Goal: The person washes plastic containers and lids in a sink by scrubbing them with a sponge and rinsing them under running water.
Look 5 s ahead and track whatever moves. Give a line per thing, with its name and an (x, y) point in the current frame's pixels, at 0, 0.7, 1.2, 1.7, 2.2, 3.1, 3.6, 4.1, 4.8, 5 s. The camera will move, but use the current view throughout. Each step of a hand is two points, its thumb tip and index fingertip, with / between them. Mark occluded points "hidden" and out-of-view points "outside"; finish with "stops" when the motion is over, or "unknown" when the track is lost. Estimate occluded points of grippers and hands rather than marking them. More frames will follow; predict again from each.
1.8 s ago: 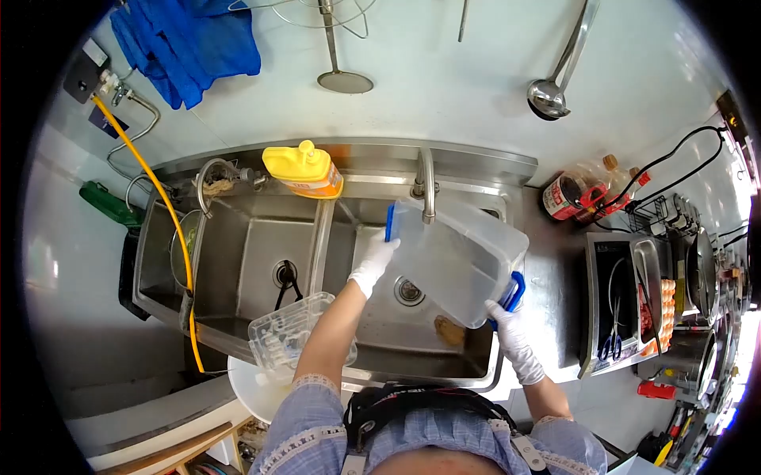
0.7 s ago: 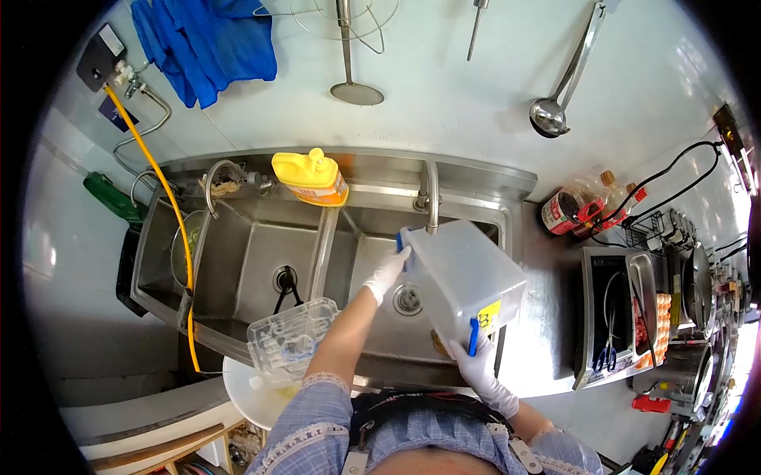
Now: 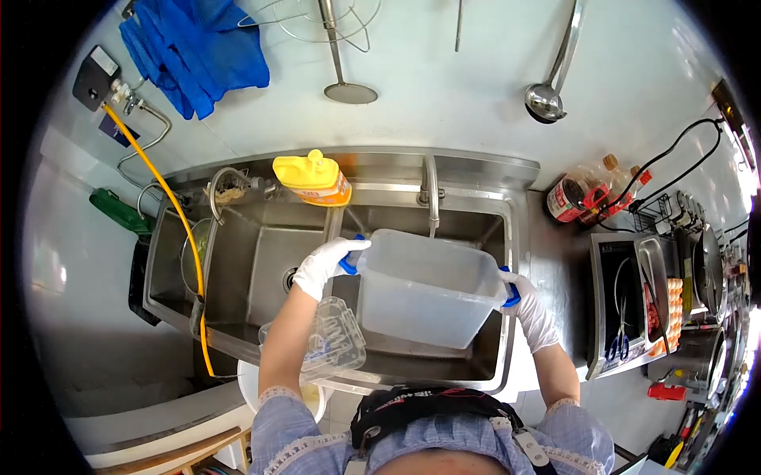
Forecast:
clear plastic container with blue latches: (428, 287) (368, 262) (375, 242) (383, 248) (441, 267) (439, 272) (442, 251) (447, 255) (433, 272) (424, 289)
left hand: (367, 243)/(368, 248) (330, 292)/(319, 270) (326, 286)/(312, 260) (335, 281)/(323, 258) (372, 264)/(366, 246) (389, 278)/(393, 273) (438, 238)/(442, 236) (425, 232)/(426, 235) (398, 221)/(401, 228) (389, 237)/(386, 247)
right hand: (500, 272)/(493, 273) (428, 230)/(422, 232) (436, 213)/(434, 208) (441, 227)/(443, 225) (490, 269)/(488, 266) (434, 277)/(443, 269) (440, 248)/(441, 241) (468, 270)/(467, 264) (437, 284)/(446, 282) (453, 272)/(460, 274)

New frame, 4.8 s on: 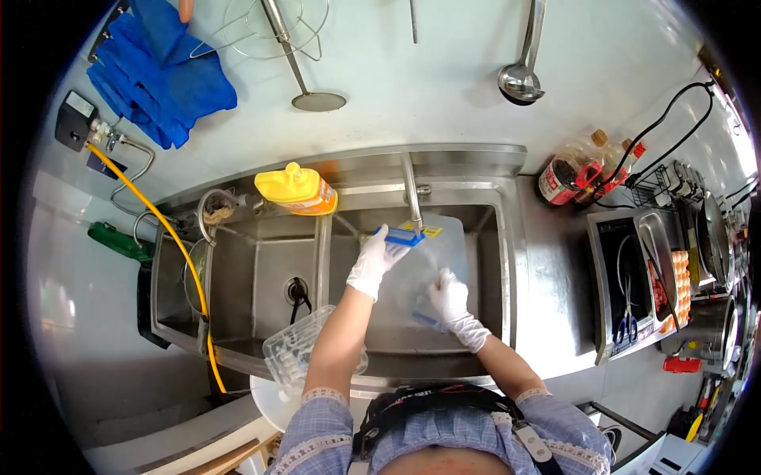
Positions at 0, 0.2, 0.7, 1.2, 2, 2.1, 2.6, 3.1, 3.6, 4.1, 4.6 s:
clear plastic container with blue latches: (426, 271) (419, 289) (429, 291) (406, 265) (427, 298) (433, 303) (447, 337) (389, 334) (281, 353) (229, 321) (269, 329)
clear plastic lid with blue handle: (315, 348) (315, 348) (315, 348) (315, 348) (314, 351) (314, 352) (375, 263) (368, 234) (395, 247) (423, 243) (441, 282)
left hand: (384, 223)/(389, 230) (378, 239)/(377, 250) (395, 285)/(391, 287) (396, 304)/(395, 300) (433, 335)/(434, 329) (428, 345)/(429, 339) (413, 365)/(415, 364) (375, 382)/(372, 373) (287, 406)/(268, 393) (238, 366)/(237, 363) (243, 356)/(237, 354)
right hand: (430, 283)/(439, 280) (446, 269)/(454, 270) (456, 247)/(459, 249) (359, 257)/(364, 253) (345, 333)/(357, 328) (346, 335)/(351, 337) (428, 251)/(423, 256) (422, 222)/(419, 226) (447, 254)/(440, 257) (473, 265)/(467, 264) (485, 288)/(479, 290)

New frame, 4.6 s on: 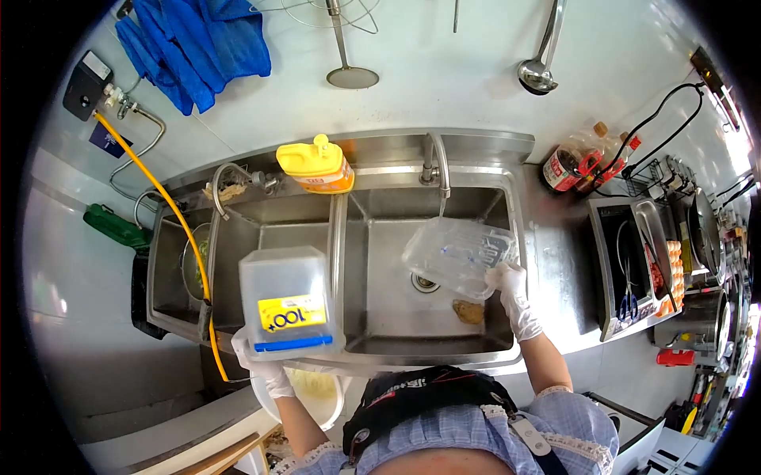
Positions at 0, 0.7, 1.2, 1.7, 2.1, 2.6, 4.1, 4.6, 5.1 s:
clear plastic container with blue latches: (289, 302) (282, 301) (283, 296) (283, 298) (281, 300) (284, 296) (287, 294) (296, 291) (352, 298)
clear plastic lid with blue handle: (459, 256) (455, 274) (464, 257) (431, 239) (416, 265) (466, 249) (436, 221) (433, 215) (449, 215)
left hand: (260, 331)/(253, 329) (258, 331)/(250, 332) (258, 325)/(249, 325) (257, 325)/(247, 327) (252, 328)/(247, 329) (256, 324)/(248, 324) (256, 321)/(250, 322) (254, 321)/(251, 321) (330, 291)/(330, 256)
right hand: (501, 263)/(494, 265) (487, 295)/(481, 294) (505, 286)/(499, 284) (466, 272)/(463, 269) (460, 282)/(452, 280) (511, 261)/(504, 262) (446, 224)/(448, 224) (444, 224)/(446, 219) (459, 229)/(460, 225)

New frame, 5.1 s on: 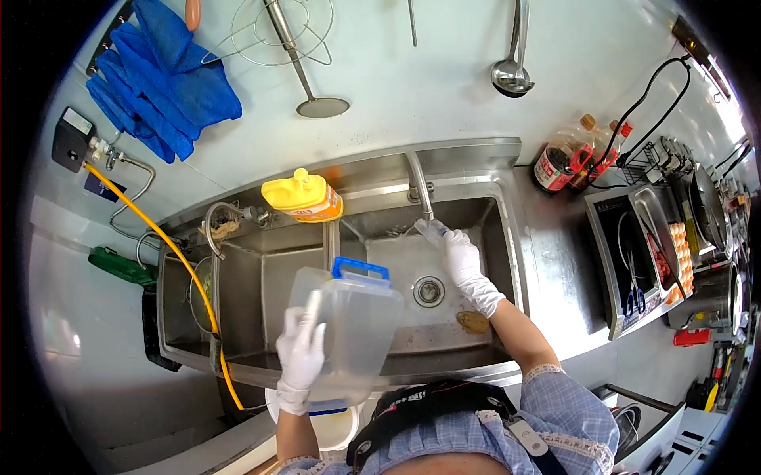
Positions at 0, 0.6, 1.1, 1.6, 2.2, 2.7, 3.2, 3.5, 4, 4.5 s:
clear plastic container with blue latches: (342, 332) (410, 321) (425, 313) (420, 313) (372, 326) (290, 341) (268, 340) (268, 340) (270, 341) (269, 347)
clear plastic lid with blue handle: (435, 236) (436, 253) (450, 249) (450, 265) (441, 286) (424, 286) (399, 274) (393, 250) (434, 247) (435, 257)
left hand: (321, 327)/(316, 295) (411, 267)/(408, 275) (438, 259)/(436, 260) (428, 262)/(426, 262) (353, 287)/(359, 279) (239, 328)/(241, 321) (217, 342)/(216, 337) (214, 340)/(213, 334) (215, 341)/(214, 337) (215, 348)/(213, 344)
right hand: (451, 245)/(451, 241) (435, 277)/(434, 274) (440, 286)/(446, 269) (471, 281)/(467, 286) (469, 285)/(465, 287) (454, 278)/(450, 275) (428, 265)/(427, 261) (423, 243)/(424, 242) (460, 241)/(461, 240) (465, 255)/(462, 252)

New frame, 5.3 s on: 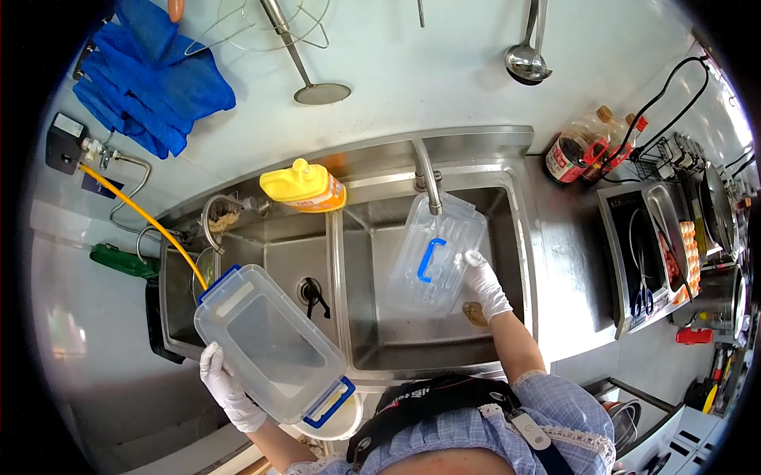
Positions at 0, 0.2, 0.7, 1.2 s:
clear plastic lid with blue handle: (436, 254) (447, 249) (437, 258) (453, 273)
right hand: (465, 253)/(468, 251) (475, 248)/(477, 248) (463, 255)/(466, 255) (478, 273)/(478, 272)

